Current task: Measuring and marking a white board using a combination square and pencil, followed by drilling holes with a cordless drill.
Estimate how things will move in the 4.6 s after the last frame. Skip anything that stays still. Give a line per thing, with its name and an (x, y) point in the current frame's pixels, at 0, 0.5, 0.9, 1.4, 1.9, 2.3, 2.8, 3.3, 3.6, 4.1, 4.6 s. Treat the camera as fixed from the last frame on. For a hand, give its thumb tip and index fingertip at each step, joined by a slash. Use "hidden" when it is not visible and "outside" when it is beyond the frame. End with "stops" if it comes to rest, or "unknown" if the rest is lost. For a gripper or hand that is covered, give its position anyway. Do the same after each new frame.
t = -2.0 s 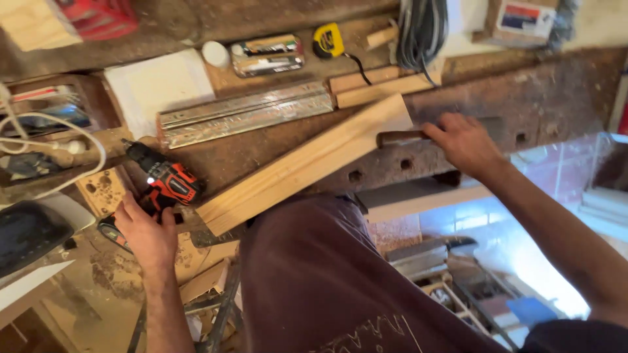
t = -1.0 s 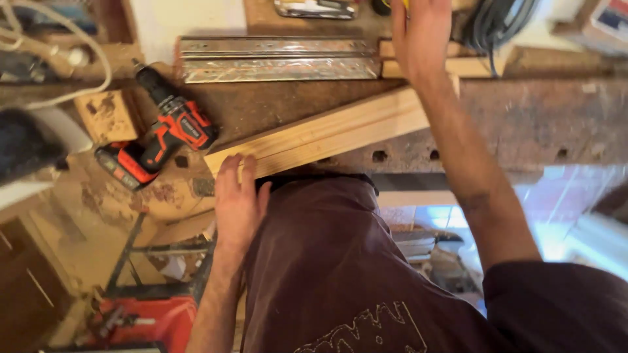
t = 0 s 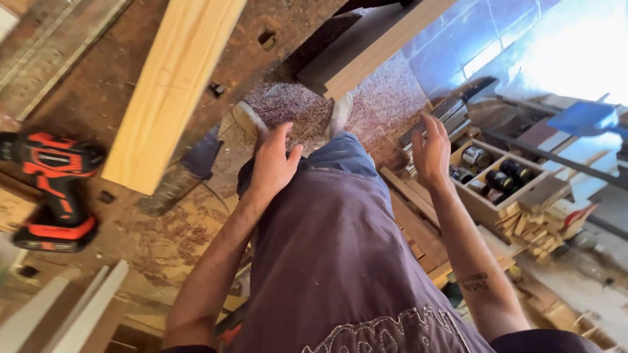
small white board: (378, 54) (378, 54) (378, 54) (394, 83) (383, 79) (388, 94) (399, 170) (396, 226) (389, 234) (416, 262) (374, 223)
left hand: (300, 146)/(291, 122) (366, 167)/(344, 150) (365, 196)/(348, 189) (451, 185)/(434, 186) (484, 209)/(470, 208) (500, 211)/(487, 210) (496, 189)/(468, 191) (450, 200)/(443, 216) (427, 218)/(423, 216) (448, 233)/(443, 239) (451, 228)/(444, 233)
right hand: (416, 132)/(421, 115) (408, 83)/(403, 46) (427, 77)/(400, 64) (443, 86)/(421, 90) (427, 69)/(415, 63) (420, 98)/(425, 84) (430, 167)/(426, 157) (422, 238)/(412, 229) (396, 237)/(394, 228) (418, 265)/(411, 252) (394, 222)/(389, 211)

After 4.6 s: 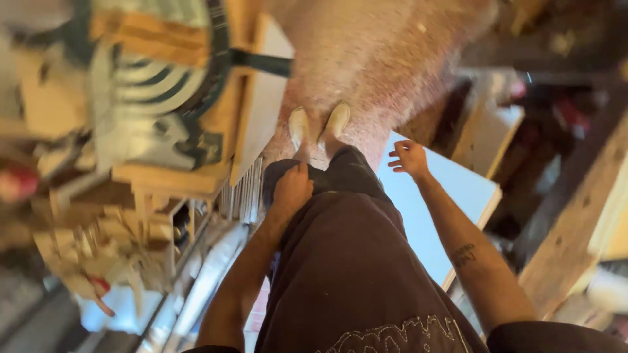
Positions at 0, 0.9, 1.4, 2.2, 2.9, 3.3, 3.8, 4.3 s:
large white board: (442, 201) (496, 252) (514, 261) (485, 256) (465, 220) (480, 228) (483, 203) (495, 186)
left hand: (311, 184)/(303, 171) (468, 209)/(480, 195) (491, 230)/(507, 242) (500, 222)/(511, 230) (454, 185)/(461, 186) (480, 193)/(479, 191) (493, 185)/(491, 183) (520, 169)/(512, 170)
right hand: (396, 144)/(395, 145) (454, 259)/(485, 265) (462, 268)/(490, 267) (450, 267)/(478, 265) (426, 246)/(432, 243) (439, 249)/(439, 243) (425, 233)/(425, 229) (426, 200)/(423, 199)

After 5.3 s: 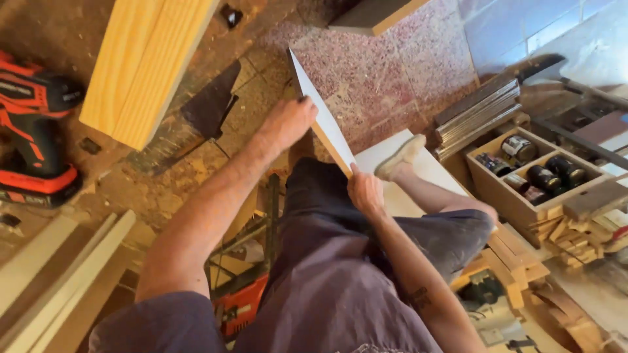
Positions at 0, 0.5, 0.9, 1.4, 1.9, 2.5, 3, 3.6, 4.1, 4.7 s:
stack of pine planks: (152, 59) (152, 59) (152, 59) (152, 59) (152, 59) (176, 19) (169, 11) outside outside outside
large white board: (322, 118) (321, 149) (319, 151) (311, 154) (321, 161) (338, 154) (378, 136) (452, 65) (467, 21) outside
left hand: (308, 115)/(308, 118) (319, 143)/(317, 150) (315, 153)/(320, 143) (292, 178)/(282, 151) (291, 158)/(281, 131) (233, 39)/outside (249, 49)/outside (242, 50)/outside (237, 57)/(165, 0) unknown
right hand: (353, 183)/(353, 165) (348, 207)/(351, 201) (350, 202)/(353, 185) (339, 196)/(349, 188) (353, 181)/(367, 185) (353, 183)/(352, 164) (415, 162)/(400, 144) (465, 69)/(450, 63) (469, 30)/(440, 28) (468, 9)/outside

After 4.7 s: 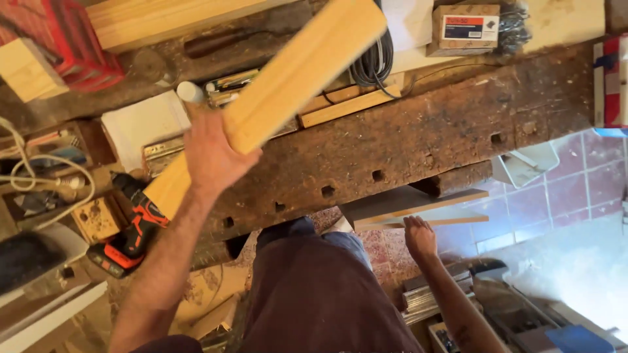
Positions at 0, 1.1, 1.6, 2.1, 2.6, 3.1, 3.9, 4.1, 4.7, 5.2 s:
stack of pine planks: (267, 103) outside hidden hidden hidden hidden hidden hidden hidden hidden
large white board: (422, 222) hidden (417, 197) stops
coiled black cable: (373, 57) (509, 143) (453, 286) outside outside (459, 346) outside outside outside outside
left hand: (259, 154)/(227, 119) (231, 4)/outside (285, 35)/outside unknown
right hand: (409, 230)/(406, 223) (501, 126)/(504, 115) (499, 292)/(497, 285) outside outside outside (343, 322)/(335, 314) (346, 322)/(346, 311) outside outside

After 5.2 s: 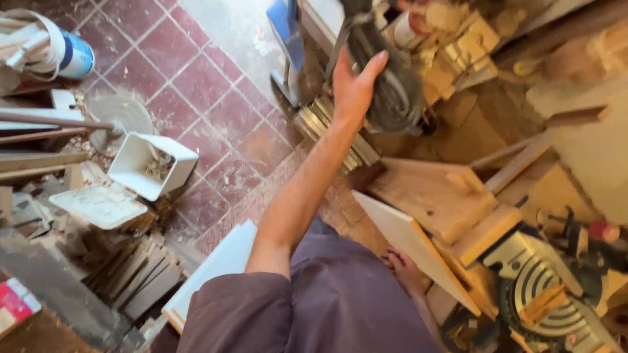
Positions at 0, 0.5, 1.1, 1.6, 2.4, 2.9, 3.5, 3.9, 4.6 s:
coiled black cable: (378, 74) outside outside outside hidden hidden hidden hidden hidden
left hand: (384, 54)/(364, 35) outside outside outside (284, 224)/(278, 226) (340, 330)/(337, 328) outside outside outside
right hand: (391, 253)/(387, 249) (401, 255)/(397, 253) (398, 256)/(394, 254) (389, 260)/(385, 257) (336, 234)/(337, 235) (369, 219)/(369, 216) (313, 351)/(309, 339) outside outside

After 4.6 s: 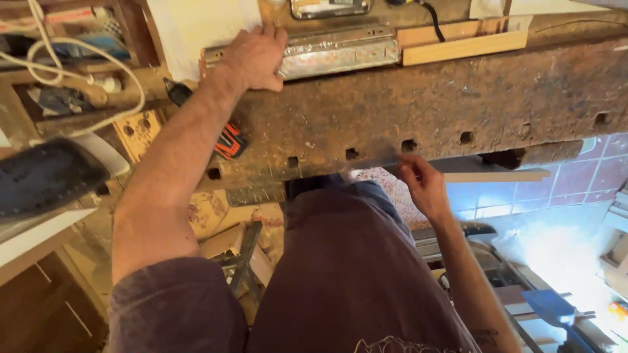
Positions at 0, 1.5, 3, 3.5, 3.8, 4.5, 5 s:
plastic-wrapped drawer slide: (304, 61) (261, 49) (268, 32) (381, 39) (461, 26) (477, 28) hidden
bare metal drawer slide: (304, 41) (253, 19) (284, 29) stops
left hand: (279, 86)/(278, 34) (229, 59)/(242, 6) (264, 34)/(279, 3) (379, 40)/(397, 9) (479, 20)/outside (510, 31)/(522, 17) (451, 97)/(470, 81)
right hand: (404, 164)/(399, 157) (334, 42)/(357, 25) (377, 37)/(372, 11) (458, 74)/(462, 62) (457, 183)/(453, 175) (445, 246)/(442, 238) (473, 219)/(475, 210)

